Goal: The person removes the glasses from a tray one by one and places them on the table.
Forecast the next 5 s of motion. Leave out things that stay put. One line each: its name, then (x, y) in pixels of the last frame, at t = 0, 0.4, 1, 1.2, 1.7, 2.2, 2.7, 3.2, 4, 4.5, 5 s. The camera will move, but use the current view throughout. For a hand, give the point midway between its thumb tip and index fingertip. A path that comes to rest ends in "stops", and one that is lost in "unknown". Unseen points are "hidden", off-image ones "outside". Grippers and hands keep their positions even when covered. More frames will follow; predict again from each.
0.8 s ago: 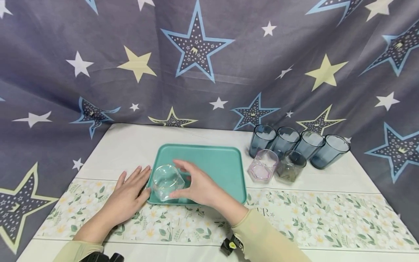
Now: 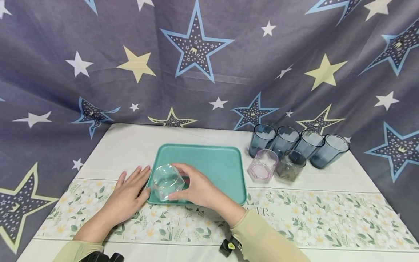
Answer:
clear faceted glass: (168, 182) (169, 182) (178, 176) (184, 173) (208, 167) (227, 163) (256, 158) (289, 152) (326, 151) (330, 156) (322, 166)
right hand: (166, 178) (166, 179) (175, 174) (181, 172) (205, 165) (225, 163) (253, 158) (286, 150) (321, 148) (326, 155) (321, 162)

